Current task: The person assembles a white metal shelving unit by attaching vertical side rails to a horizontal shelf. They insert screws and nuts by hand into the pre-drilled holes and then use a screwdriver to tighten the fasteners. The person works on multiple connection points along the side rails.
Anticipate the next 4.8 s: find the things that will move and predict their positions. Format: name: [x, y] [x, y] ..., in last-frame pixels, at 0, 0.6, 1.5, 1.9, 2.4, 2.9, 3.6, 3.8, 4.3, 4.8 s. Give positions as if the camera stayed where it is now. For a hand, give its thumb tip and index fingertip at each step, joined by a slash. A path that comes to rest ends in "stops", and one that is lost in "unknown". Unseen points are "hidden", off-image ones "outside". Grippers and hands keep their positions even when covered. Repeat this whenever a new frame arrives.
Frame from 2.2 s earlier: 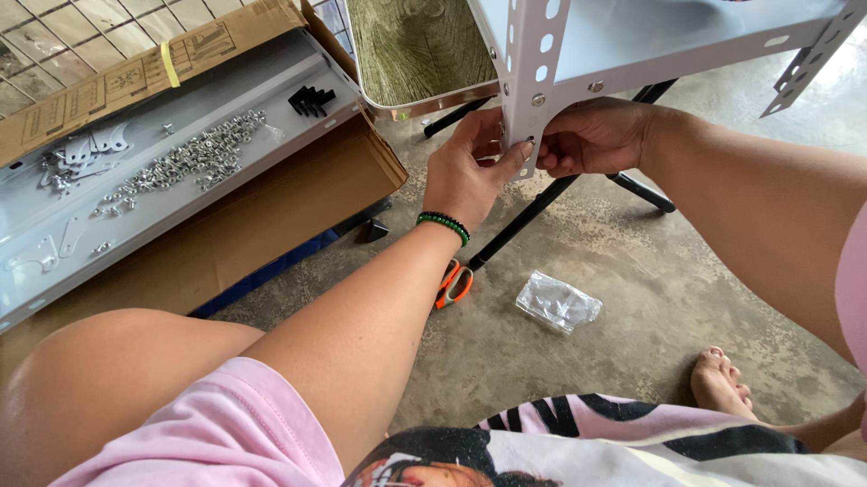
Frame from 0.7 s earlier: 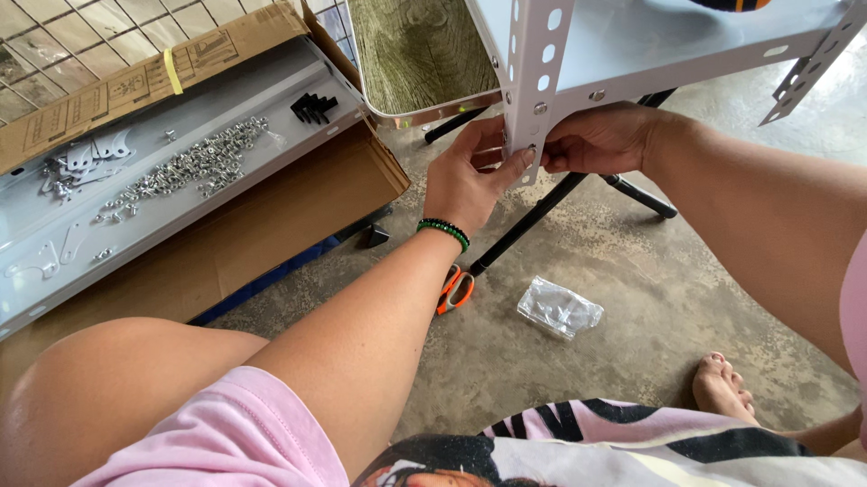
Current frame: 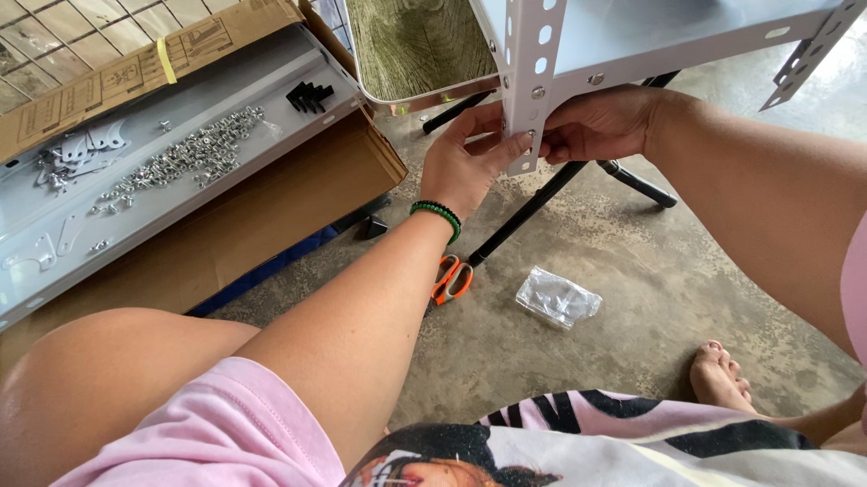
left hand: [531, 142]/[509, 113] [528, 137]/[507, 112] [525, 139]/[504, 114] [534, 134]/[507, 99] stops

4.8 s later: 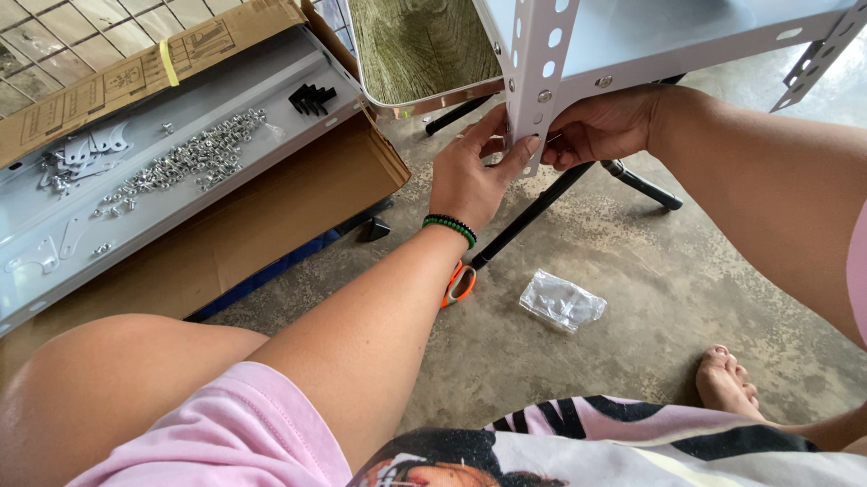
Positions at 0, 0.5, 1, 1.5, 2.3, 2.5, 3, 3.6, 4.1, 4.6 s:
white metal shelving unit: [616, 38] [617, 42] [616, 42] [617, 42] [616, 42] [617, 42] [613, 48] [614, 41] [621, 39] [620, 16]
left hand: [535, 144]/[512, 104] [536, 143]/[509, 104] [536, 144]/[507, 104] [536, 143]/[505, 106] [536, 145]/[509, 105] [534, 147]/[509, 108] [531, 149]/[509, 110] [530, 150]/[509, 110] [534, 153]/[513, 115] [512, 80]/[531, 97]
right hand: [533, 125]/[527, 132] [538, 125]/[528, 133] [539, 126]/[527, 131] [528, 122]/[532, 134] [535, 103]/[530, 132] [550, 104]/[535, 126] [540, 130]/[524, 134] [537, 128]/[517, 131] [529, 135]/[513, 133] [636, 75]/[636, 104]

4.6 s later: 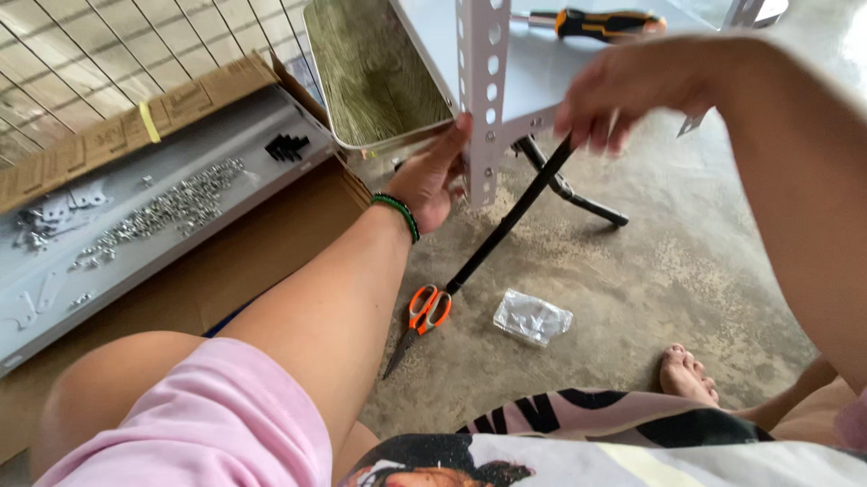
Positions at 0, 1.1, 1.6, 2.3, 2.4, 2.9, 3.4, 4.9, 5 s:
white metal shelving unit: [542, 65] [498, 19] stops
black and orange screwdriver: [585, 23] [520, 271] [552, 259] [557, 251] [554, 253] [555, 249] [548, 245] [533, 242] [535, 238]
left hand: [458, 120]/[481, 132] [461, 135]/[435, 124] [450, 110]/[438, 142] [440, 110]/[443, 126] [436, 109]/[440, 124] [431, 109]/[429, 129] [432, 112]/[430, 122] stops
right hand: [562, 111]/[568, 133] [518, 249]/[523, 270] [540, 239]/[535, 254] [534, 232]/[530, 248] [532, 236]/[527, 251] [531, 236]/[531, 252] [529, 227]/[525, 244] [533, 210]/[505, 221] [532, 225]/[528, 224]

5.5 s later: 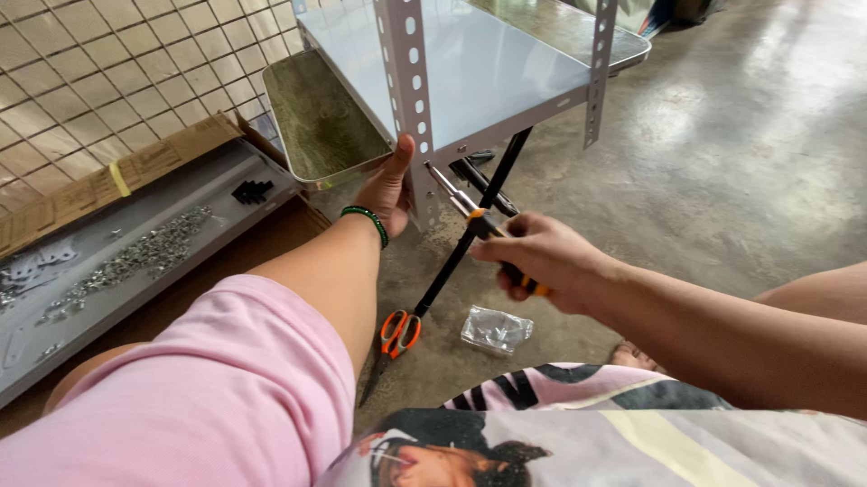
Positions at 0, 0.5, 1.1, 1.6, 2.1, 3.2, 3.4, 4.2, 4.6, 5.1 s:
white metal shelving unit: [448, 68] [456, 56] [463, 57] [455, 71] [453, 74] [447, 70] [446, 73] [446, 77] [445, 73] [445, 60]
black and orange screwdriver: [484, 226] [497, 226] [501, 217] [488, 219] [469, 223] [471, 218] [473, 230] [479, 260] stops
left hand: [397, 144]/[411, 150] [410, 142]/[413, 154] [411, 143]/[412, 154] [406, 145]/[409, 152] [402, 146]/[406, 152] [399, 144]/[401, 151] [396, 147]/[403, 150] [400, 169]/[404, 172] [395, 166]/[402, 168] [392, 163]/[403, 171]
right hand: [478, 245]/[490, 249] [497, 216]/[493, 232] [518, 214]/[513, 236] [504, 210]/[486, 243] [466, 204]/[463, 227] [471, 196]/[445, 229] [472, 222]/[458, 254] [474, 252]/[470, 278] [473, 256]/[469, 277] [472, 261]/[475, 280]

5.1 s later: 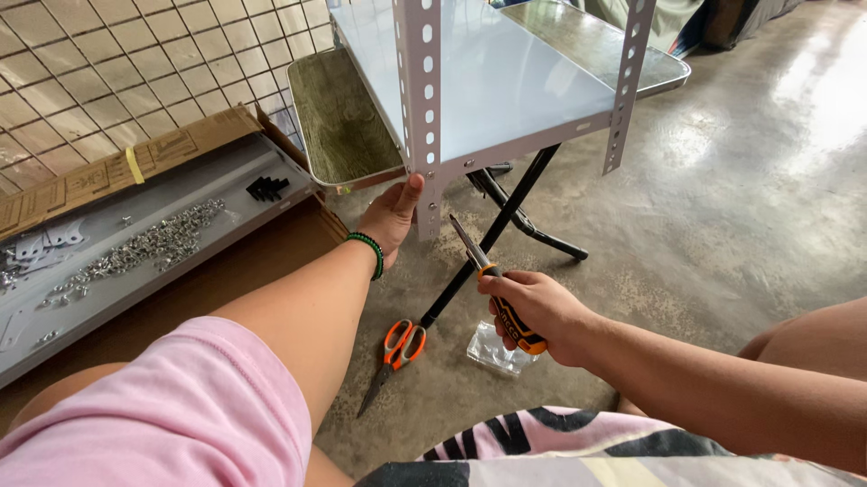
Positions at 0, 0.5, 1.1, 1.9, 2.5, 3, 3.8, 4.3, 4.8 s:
black and orange screwdriver: [493, 281] [489, 273] [486, 274] [488, 267] [494, 265] [489, 259] [485, 263] [469, 273] [479, 267]
right hand: [485, 282]/[486, 301] [488, 274]/[486, 294] [484, 275]/[489, 302] [478, 287]/[496, 279] [484, 271]/[497, 292] [490, 241]/[485, 268] [482, 245]/[472, 274] [465, 249]/[457, 281] [465, 255]/[464, 280]

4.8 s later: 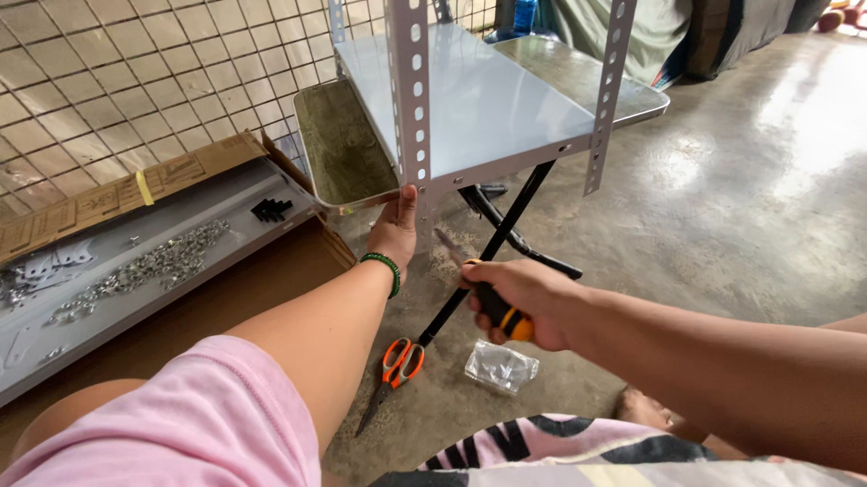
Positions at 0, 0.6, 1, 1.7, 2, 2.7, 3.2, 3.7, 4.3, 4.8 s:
black and orange screwdriver: [480, 279] [509, 253] [518, 243] [500, 245] [501, 240] [497, 239] [485, 230] [482, 239] [486, 239] [469, 241]
left hand: [406, 187]/[407, 198] [400, 188]/[448, 230] [433, 175]/[446, 179] [430, 176]/[445, 179] [428, 173]/[445, 177] [428, 183]/[449, 180] [431, 191]/[444, 186] [428, 193]/[434, 187] [428, 193]/[436, 187] [423, 193]/[426, 187]
right hand: [466, 267]/[465, 291] [503, 247]/[497, 265] [514, 242]/[508, 243] [496, 243]/[493, 247] [498, 244]/[493, 237] [489, 247]/[495, 241] [491, 210]/[477, 227] [484, 231]/[480, 253] [485, 215]/[472, 231] [477, 227]/[463, 246]

